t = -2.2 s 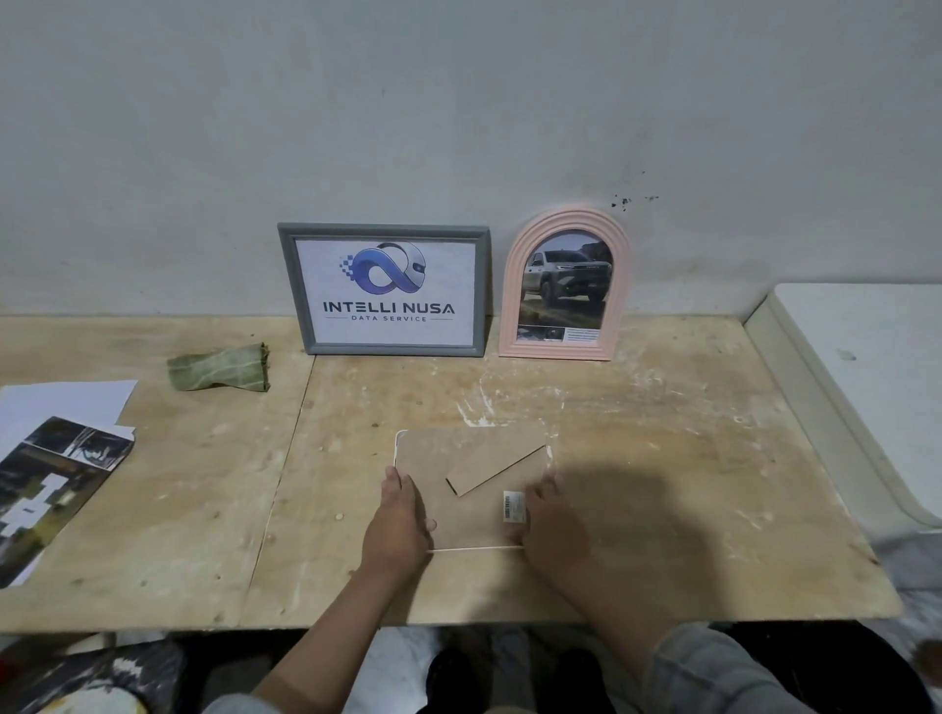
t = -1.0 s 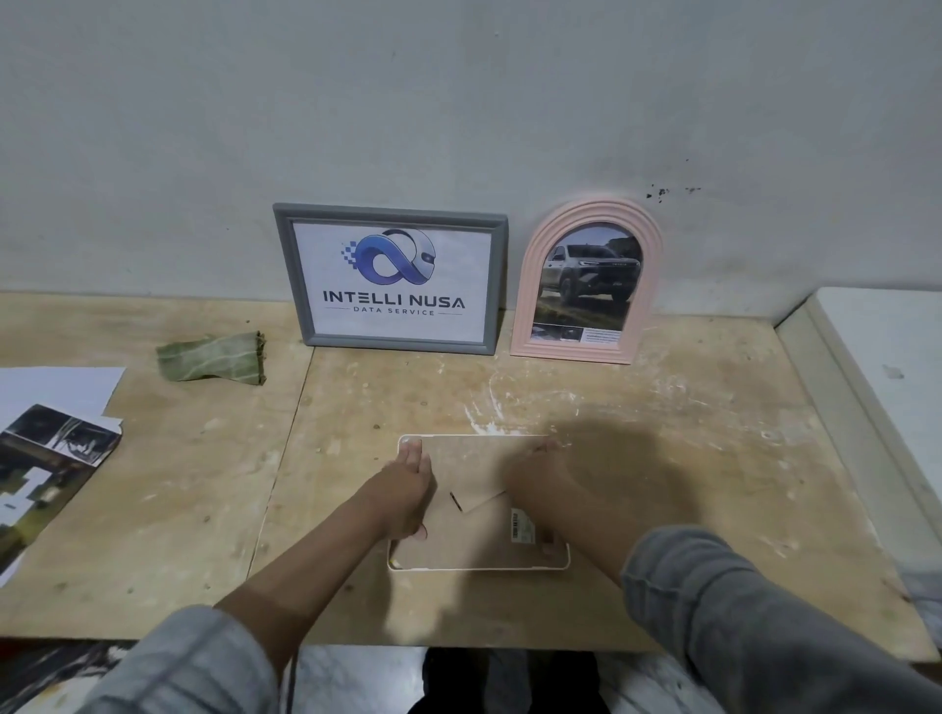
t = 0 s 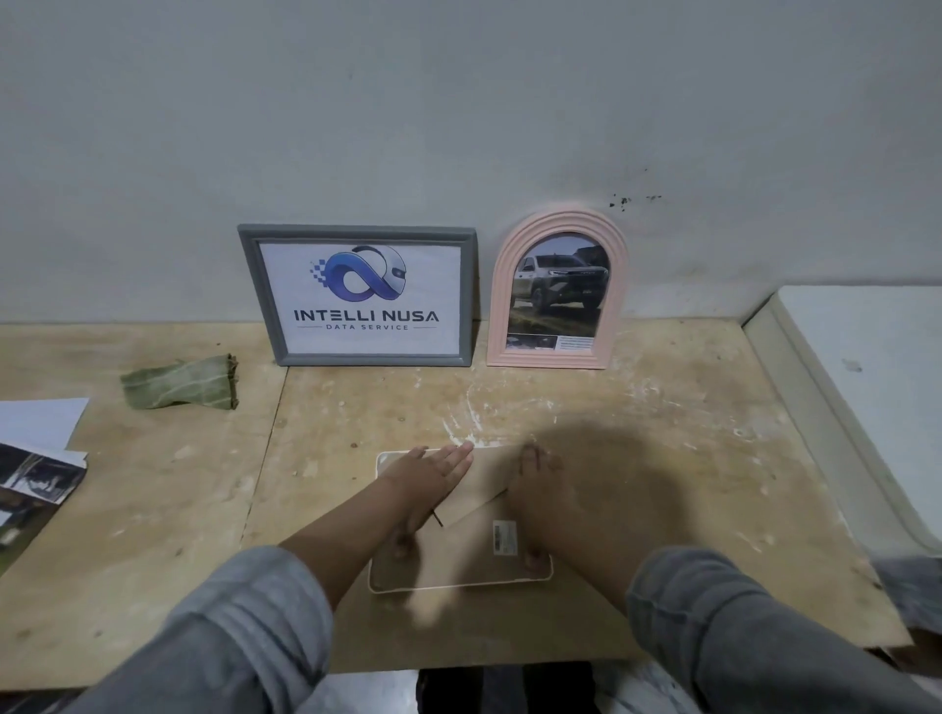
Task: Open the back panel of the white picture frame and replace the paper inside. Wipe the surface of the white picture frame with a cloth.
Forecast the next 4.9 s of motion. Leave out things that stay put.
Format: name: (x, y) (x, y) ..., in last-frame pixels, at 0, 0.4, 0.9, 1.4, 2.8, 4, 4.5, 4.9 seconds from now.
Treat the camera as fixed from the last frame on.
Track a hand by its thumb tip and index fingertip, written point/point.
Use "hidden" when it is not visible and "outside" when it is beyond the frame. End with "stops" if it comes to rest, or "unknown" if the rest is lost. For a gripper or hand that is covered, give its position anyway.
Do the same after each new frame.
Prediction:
white picture frame: (461, 518) (461, 518) (461, 517) (462, 518) (439, 431) (229, 436) outside outside
green cloth: (181, 384) (181, 384) (181, 384) (181, 384) (181, 384) hidden (186, 374) (114, 325)
left hand: (409, 512)/(471, 445) (409, 514)/(475, 444) (407, 528)/(478, 442) (414, 514)/(430, 441) (366, 379)/(369, 396) (159, 488)/(184, 478) outside outside
right hand: (528, 544)/(536, 469) (511, 494)/(496, 448) (508, 494)/(499, 473) (526, 515)/(529, 449) (500, 477)/(497, 456) (320, 401)/(309, 420) (183, 405)/(155, 378) (132, 312)/(102, 289)

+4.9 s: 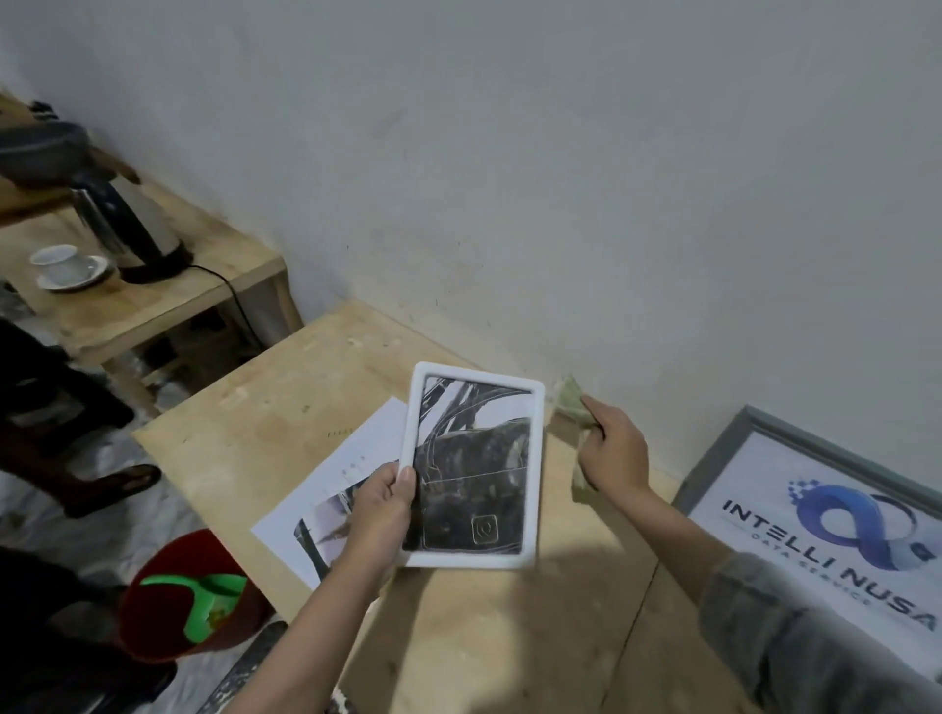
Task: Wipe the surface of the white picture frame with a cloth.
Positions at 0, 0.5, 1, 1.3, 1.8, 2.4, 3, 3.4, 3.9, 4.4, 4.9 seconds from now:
white picture frame: (473, 467) (513, 443) (541, 453) (519, 450) (556, 441) (545, 461) (553, 479) (541, 457) (556, 451) (529, 474) (571, 504)
green cloth: (575, 430) (563, 470) (594, 395) (547, 543) (578, 420) (570, 403) (564, 373) (502, 550) (546, 451) (548, 484) (539, 351)
left hand: (406, 469)/(415, 491) (444, 442)/(452, 466) (462, 443)/(469, 470) (448, 439)/(452, 472) (480, 432)/(491, 452) (470, 442)/(481, 467) (474, 442)/(492, 456) (474, 442)/(485, 457) (487, 447)/(493, 460) (458, 447)/(468, 472) (496, 453)/(498, 481)
right hand: (601, 429)/(584, 396) (587, 513)/(555, 478) (626, 436)/(597, 399) (593, 570)/(544, 544) (598, 473)/(547, 423) (606, 456)/(557, 400) (618, 454)/(574, 382) (542, 559)/(498, 542) (559, 508)/(513, 461) (626, 505)/(552, 463) (565, 402)/(537, 357)

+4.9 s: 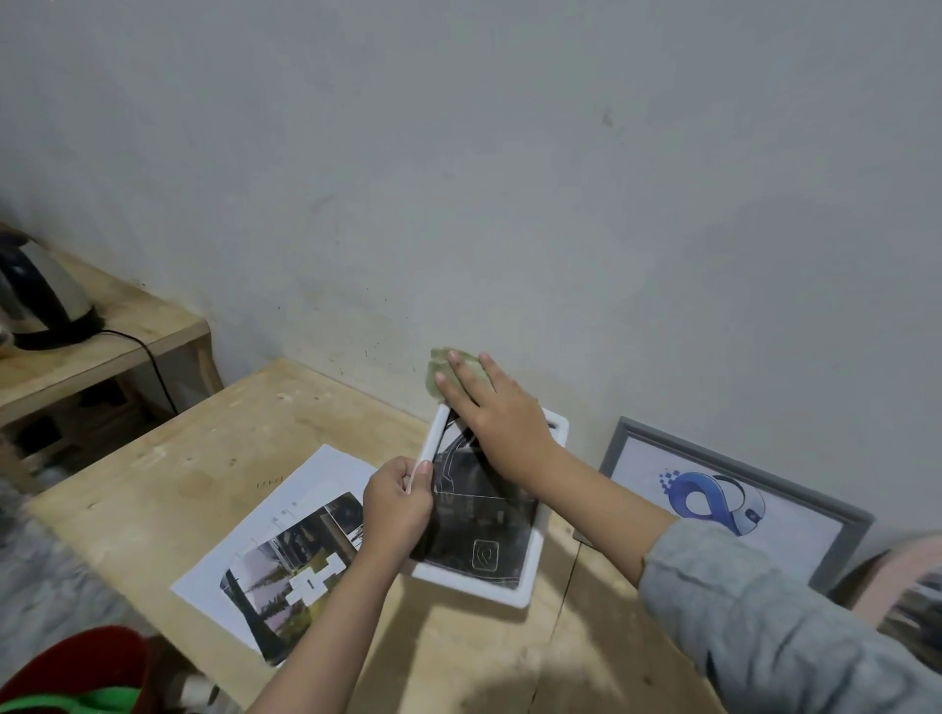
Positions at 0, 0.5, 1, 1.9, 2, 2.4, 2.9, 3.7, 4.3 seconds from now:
white picture frame: (487, 498) (443, 453) (428, 449) (474, 484) (468, 492) (428, 509) (356, 514) (441, 525) outside
green cloth: (453, 372) (514, 392) (515, 528) (447, 501) (441, 520) (446, 582) (488, 514) (476, 509) (469, 505)
left hand: (423, 461)/(426, 486) (374, 447)/(384, 468) (364, 443)/(375, 466) (393, 448)/(424, 478) (405, 470)/(411, 491) (360, 485)/(371, 511) (289, 498)/(306, 519) (382, 503)/(396, 521) outside
right hand: (477, 414)/(452, 379) (562, 448)/(517, 398) (562, 546)/(510, 508) (456, 565)/(401, 528) (452, 582)/(396, 550) (456, 628)/(434, 632) (527, 520)/(483, 482) (507, 512)/(492, 500) outside

